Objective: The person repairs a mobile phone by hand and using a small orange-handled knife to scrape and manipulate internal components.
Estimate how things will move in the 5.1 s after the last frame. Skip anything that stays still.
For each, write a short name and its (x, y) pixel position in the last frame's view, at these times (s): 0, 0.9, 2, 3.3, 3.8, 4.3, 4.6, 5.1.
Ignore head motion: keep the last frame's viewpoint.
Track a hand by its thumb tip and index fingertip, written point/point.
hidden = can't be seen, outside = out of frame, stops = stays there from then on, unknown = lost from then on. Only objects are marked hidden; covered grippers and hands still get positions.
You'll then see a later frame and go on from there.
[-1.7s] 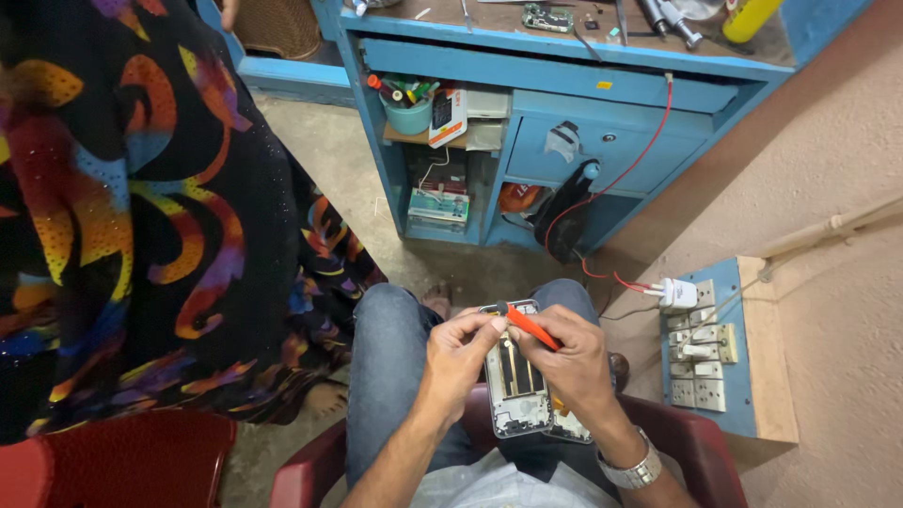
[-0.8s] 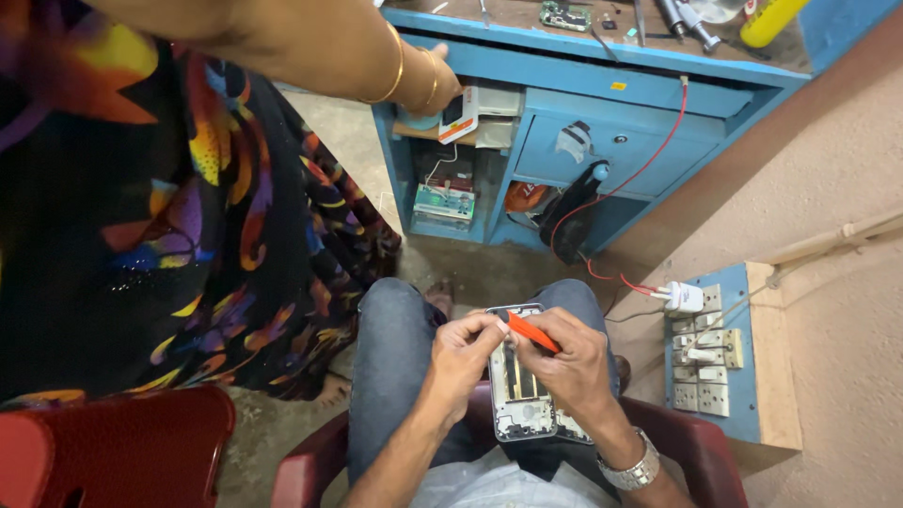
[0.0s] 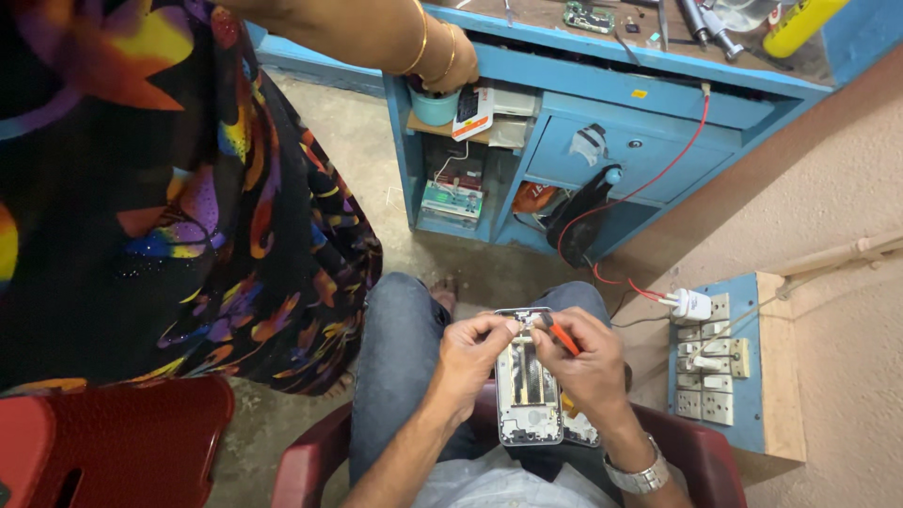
orange-handled knife: (562, 336) (550, 334) (547, 339) (518, 378) (553, 318) (509, 332) (558, 319) (566, 314)
silver phone frame with black centre strips: (528, 380) (522, 374) (521, 395) (526, 354) (523, 336) (520, 366) (527, 369) (531, 371)
left hand: (512, 328)/(521, 333) (517, 330)/(524, 331) (510, 362)/(510, 357) (513, 335)/(516, 340) (504, 292)/(513, 299) (506, 323)/(510, 323) (512, 327)/(517, 332) (506, 328)/(514, 338)
right hand: (534, 334)/(538, 322) (528, 336)/(531, 321) (524, 365)/(521, 358) (528, 386)/(523, 367) (543, 328)/(544, 313) (516, 349)/(521, 332) (532, 335)/(534, 333) (539, 335)/(540, 327)

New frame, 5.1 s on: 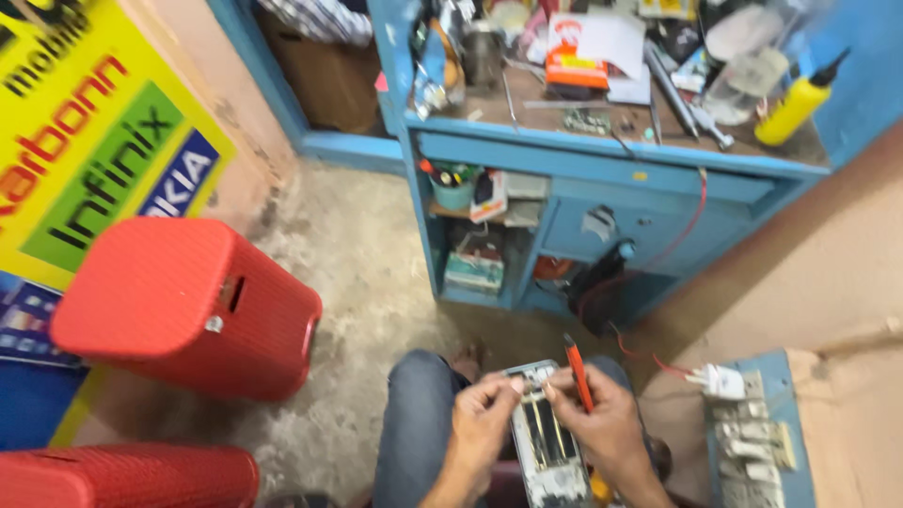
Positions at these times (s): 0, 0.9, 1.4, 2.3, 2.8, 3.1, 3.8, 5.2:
orange-handled knife: (578, 375) (575, 369) (605, 376) (571, 393) (610, 375) (599, 377) (601, 362) (570, 424)
silver phone frame with black centre strips: (546, 435) (544, 429) (541, 446) (549, 456) (547, 460) (546, 460) (541, 456) (544, 464)
left hand: (519, 390)/(528, 400) (515, 384)/(526, 391) (515, 404)/(528, 401) (512, 399)/(527, 402) (503, 399)/(522, 405) (504, 399)/(523, 404) (507, 399)/(523, 405) (508, 407)/(525, 411)
right hand: (553, 397)/(553, 388) (552, 400)/(548, 384) (567, 412)/(560, 397) (545, 414)/(544, 392) (568, 404)/(562, 393) (565, 411)/(556, 394) (575, 407)/(559, 391) (549, 435)/(570, 385)

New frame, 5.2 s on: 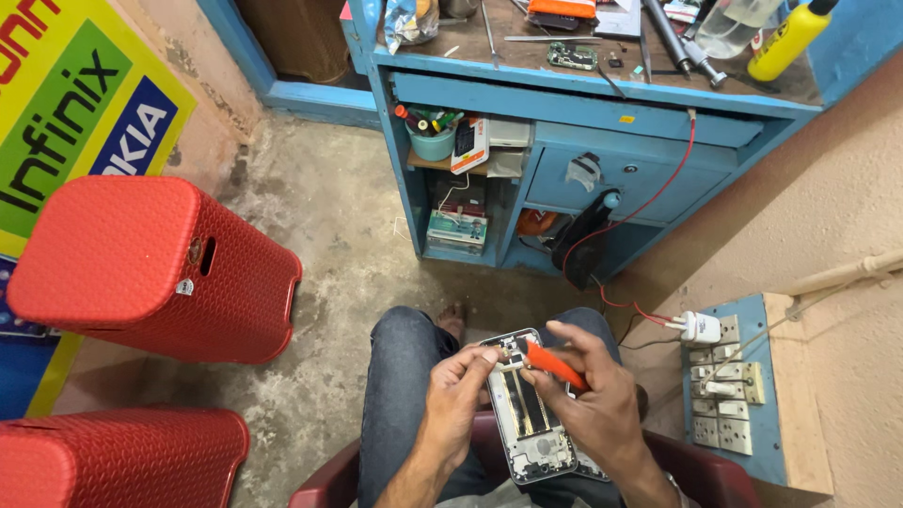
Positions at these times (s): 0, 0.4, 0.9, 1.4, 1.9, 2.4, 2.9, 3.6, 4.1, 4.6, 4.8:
orange-handled knife: (555, 365) (550, 368) (541, 357) (549, 359) (543, 359) (545, 373) (563, 365) (562, 379) (562, 383) (562, 394) (555, 399)
silver phone frame with black centre strips: (528, 406) (526, 406) (531, 416) (535, 417) (535, 417) (528, 415) (525, 410) (517, 391) (516, 406) (515, 408) (518, 417)
left hand: (491, 352)/(509, 356) (490, 354)/(510, 357) (497, 362)/(516, 368) (501, 366)/(522, 373) (512, 372)/(523, 370) (511, 372)/(519, 370) (505, 371)/(515, 373) (514, 384)/(516, 372) (505, 378)/(509, 375) (512, 387)/(512, 375) (514, 388)/(515, 371)
right hand: (533, 377)/(554, 328) (530, 376)/(532, 357) (513, 371)/(520, 350) (516, 375)/(521, 356) (516, 376)/(518, 355) (520, 380)/(524, 360) (525, 378)/(528, 361) (524, 387)/(527, 370) (521, 388)/(523, 374) (527, 390)/(526, 373) (530, 392)/(527, 369)

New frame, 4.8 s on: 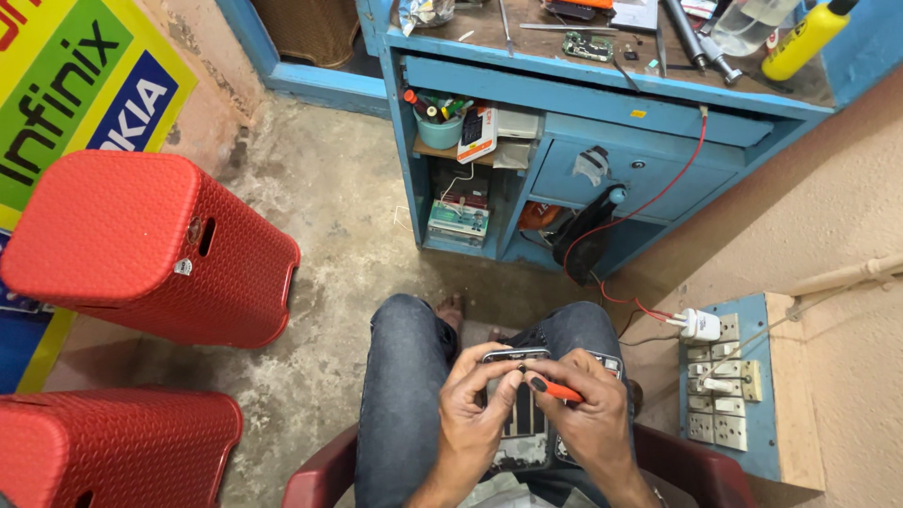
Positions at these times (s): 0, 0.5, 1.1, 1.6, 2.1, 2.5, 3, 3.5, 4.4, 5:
orange-handled knife: (559, 391) (583, 359) (597, 351) (607, 338) (599, 345) (600, 338) (607, 331) (614, 320) (573, 326) (571, 345)
silver phone frame with black centre strips: (521, 408) (545, 409) (539, 408) (534, 407) (532, 396) (527, 397) (528, 397) (523, 412) (416, 414) (398, 415)
tiny phone component: hidden hidden hidden hidden hidden hidden (548, 351) (557, 354) (522, 365) (513, 377)
left hand: (517, 379)/(519, 363) (531, 376)/(542, 350) (534, 370)/(545, 343) (543, 364)/(545, 343) (541, 357)/(541, 342) (540, 358)/(537, 346) (543, 365)/(537, 349) (528, 365)/(529, 346) (419, 379)/(403, 350) (513, 399)/(508, 376)
right hand: (533, 384)/(531, 361) (552, 359)/(556, 339) (559, 347)/(559, 336) (566, 345)/(560, 339) (561, 349)/(555, 343) (561, 352)/(552, 346) (562, 354)/(555, 355) (573, 354)/(560, 358) (536, 364)/(528, 371) (530, 381)/(526, 392)

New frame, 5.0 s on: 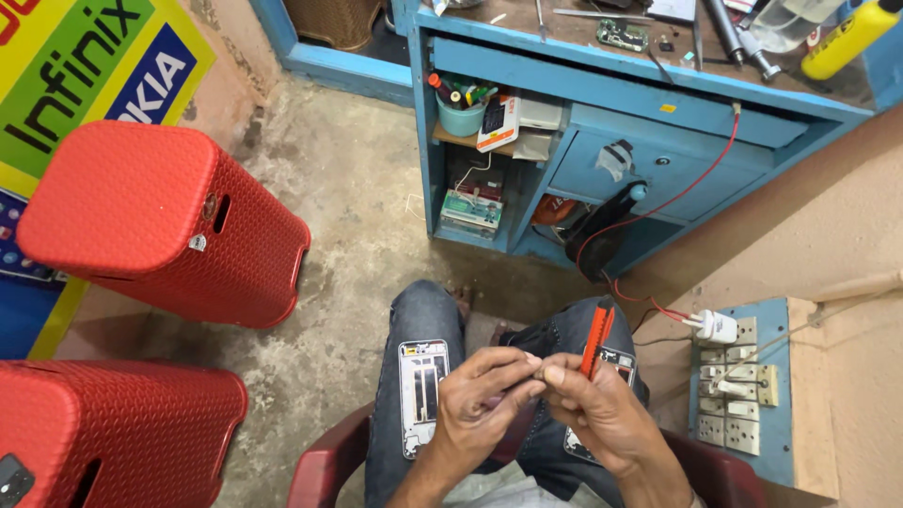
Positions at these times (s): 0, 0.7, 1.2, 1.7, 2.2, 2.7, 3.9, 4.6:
orange-handled knife: (597, 339) (605, 358) (602, 373) (596, 394) (591, 400) (589, 402) (595, 369) (592, 371)
right hand: (553, 372)/(549, 383) (552, 378)/(540, 380) (552, 385)/(537, 379) (542, 394)/(536, 376) stops

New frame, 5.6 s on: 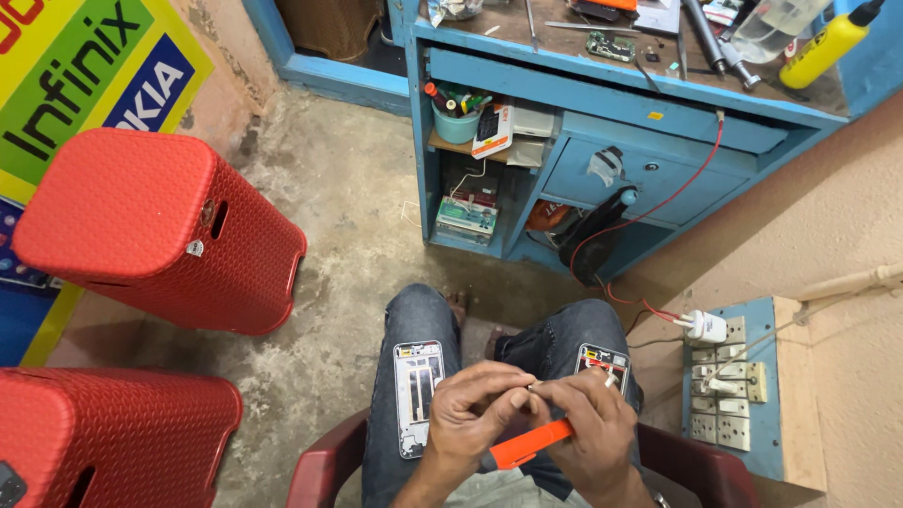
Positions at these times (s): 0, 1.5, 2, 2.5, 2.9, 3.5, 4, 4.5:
orange-handled knife: (533, 443) (526, 459) (521, 462) (515, 453) (511, 462) (529, 481) (524, 479) (519, 459)
tiny phone component: (532, 387) (533, 392) (529, 396) (526, 392) (519, 397) (522, 404) (520, 406) (519, 393)
left hand: (521, 397)/(526, 383) (522, 403)/(531, 388) (521, 403)/(530, 385) (522, 393)/(529, 386) (505, 405)/(520, 390) (513, 414)/(504, 379) (513, 414)/(517, 395) (512, 401)/(516, 385)
right hand: (531, 396)/(543, 388) (529, 399)/(543, 392) (526, 404)/(540, 396) (528, 402)/(537, 391) (523, 405)/(528, 394) (525, 413)/(535, 403) (529, 410)/(533, 402) (520, 406)/(528, 389)

